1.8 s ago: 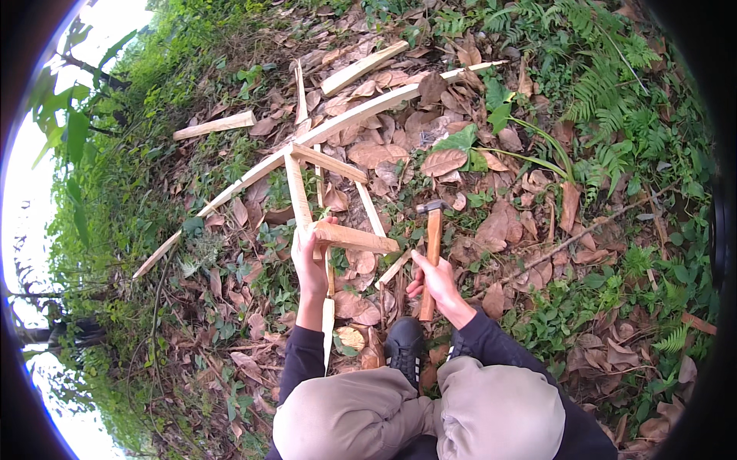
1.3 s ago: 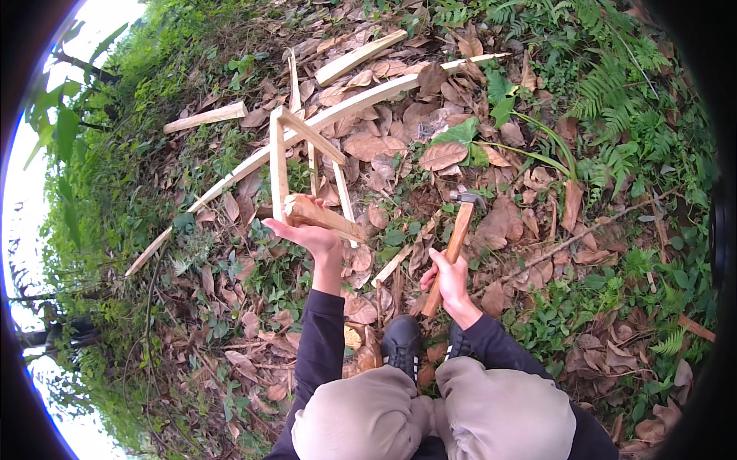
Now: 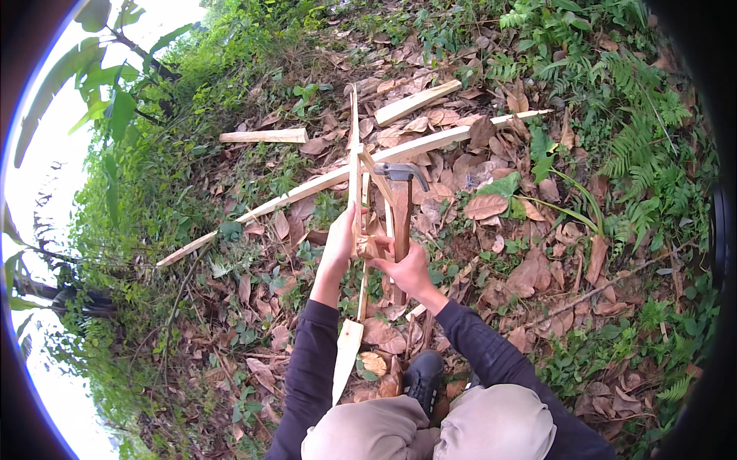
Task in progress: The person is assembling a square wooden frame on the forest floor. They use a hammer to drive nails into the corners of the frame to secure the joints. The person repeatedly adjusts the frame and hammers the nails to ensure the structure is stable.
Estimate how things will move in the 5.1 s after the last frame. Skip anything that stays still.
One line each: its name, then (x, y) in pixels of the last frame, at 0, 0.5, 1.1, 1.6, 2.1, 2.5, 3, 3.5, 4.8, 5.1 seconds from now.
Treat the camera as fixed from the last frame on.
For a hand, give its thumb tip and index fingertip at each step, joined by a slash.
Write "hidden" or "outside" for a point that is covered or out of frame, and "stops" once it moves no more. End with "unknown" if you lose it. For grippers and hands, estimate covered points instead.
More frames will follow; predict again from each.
square wooden frame: (371, 207) (378, 210) (366, 216) (361, 219) (350, 235) (370, 244) (374, 242) (373, 243) (367, 242) (367, 239)
claw hammer with wooden handle: (401, 221) (415, 222) (459, 283) (447, 284) (453, 282) (489, 272) (461, 277) (473, 265) (449, 282) (444, 284)
left hand: (350, 208)/(364, 216) (386, 232)/(379, 228) (371, 228)/(330, 194) (365, 244)/(324, 208) (341, 268)/(309, 251) (361, 282)/(347, 283) (371, 279)/(338, 289) (376, 277)/(337, 289) (373, 277)/(334, 286) (371, 277)/(331, 286)
right hand: (369, 263)/(380, 249) (389, 265)/(400, 237) (448, 292)/(454, 302) (441, 291)/(444, 296) (454, 286)/(451, 295) (480, 285)/(481, 290) (461, 288)/(463, 298) (472, 280)/(472, 294) (451, 290)/(453, 297) (445, 291)/(452, 296)

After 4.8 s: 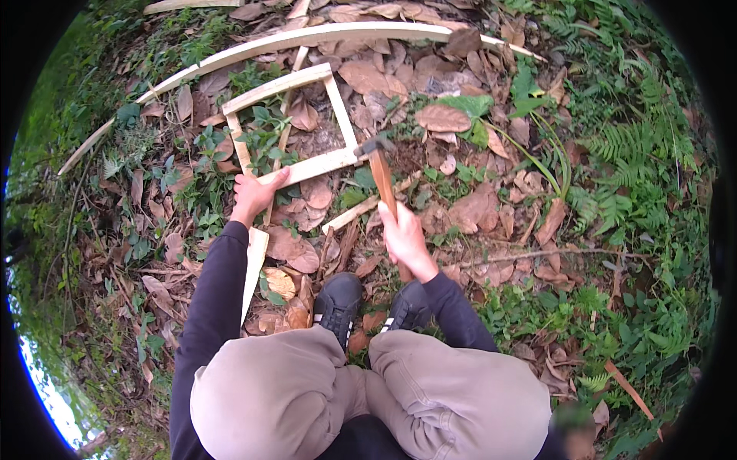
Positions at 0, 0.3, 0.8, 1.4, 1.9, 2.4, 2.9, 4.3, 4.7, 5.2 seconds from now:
claw hammer with wooden handle: (386, 193) (380, 196) (419, 164) (390, 172) (443, 168) (398, 185) (432, 148) (414, 161) (394, 178) (444, 227)
left hand: (290, 170)/(242, 177) (288, 170)/(238, 177) (289, 168)/(241, 176) (284, 167)/(237, 177) (290, 163)/(239, 171) (287, 166)/(238, 175) (289, 162)/(243, 173) (290, 159)/(244, 170) (288, 157)/(244, 171) (314, 149)/(290, 133)
right hand: (388, 205)/(387, 213) (381, 205)/(386, 211) (396, 197)/(399, 199) (392, 194)/(400, 197) (398, 190)/(399, 192) (396, 197)/(401, 201) (404, 181)/(414, 183) (402, 179)/(414, 182) (395, 191)/(406, 189) (436, 244)/(437, 250)

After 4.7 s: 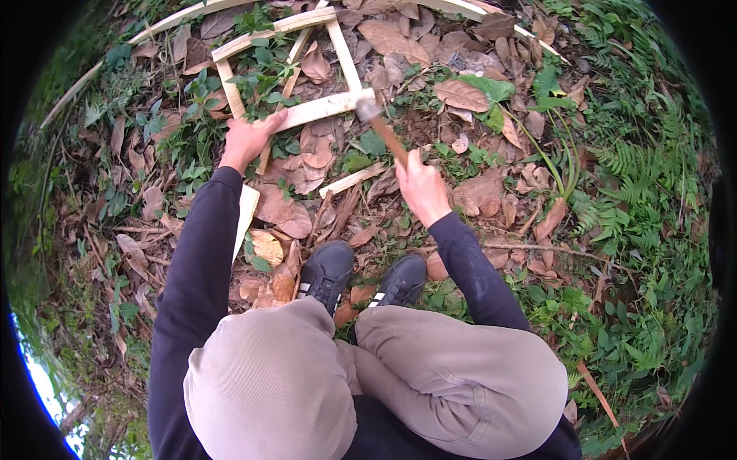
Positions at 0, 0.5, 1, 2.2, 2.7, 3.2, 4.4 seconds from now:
square wooden frame: (290, 72) (286, 73) (281, 81) stops
claw hammer with wooden handle: (395, 147) (440, 204) (418, 174) (403, 147) (395, 152) (437, 136) (401, 154)
left hand: (279, 116)/(228, 129) (310, 109)/(285, 89) (331, 93)/(320, 107) (331, 96)/(322, 108) (333, 94)/(321, 111) stops
right hand: (396, 162)/(406, 160) (431, 221)/(431, 227) (414, 194)/(421, 197) (392, 166)/(404, 162) (403, 167)/(411, 163) (412, 157)/(418, 149) (405, 159)/(416, 157)

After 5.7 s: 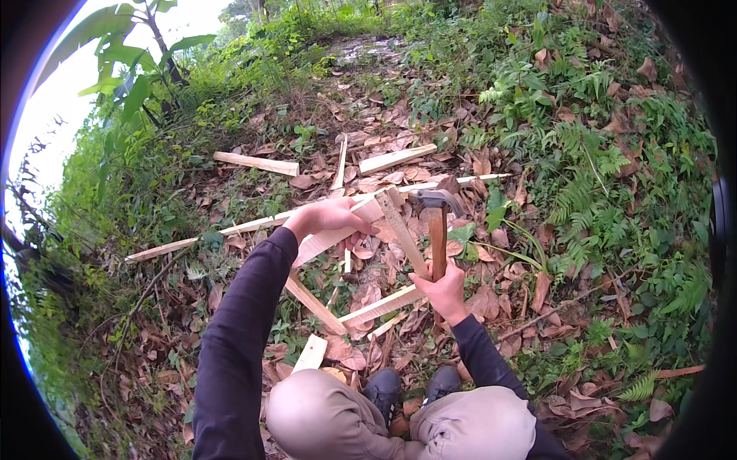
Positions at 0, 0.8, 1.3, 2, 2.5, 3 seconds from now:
square wooden frame: (357, 262) (378, 295) (379, 295) (433, 326) stops
claw hammer with wooden handle: (439, 247) (456, 279) (462, 288) (494, 328) (425, 264) (427, 261)
left hand: (375, 230)/(365, 234) (378, 251)/(381, 235) (387, 253)/(388, 237) (398, 325)/(389, 321) (399, 317)/(390, 311) (396, 307)/(388, 307)
right hand: (411, 276)/(428, 267) (437, 303)/(449, 303) (439, 307)/(450, 309) (474, 340)/(484, 343) (422, 287)/(430, 279) (421, 291)/(431, 283)

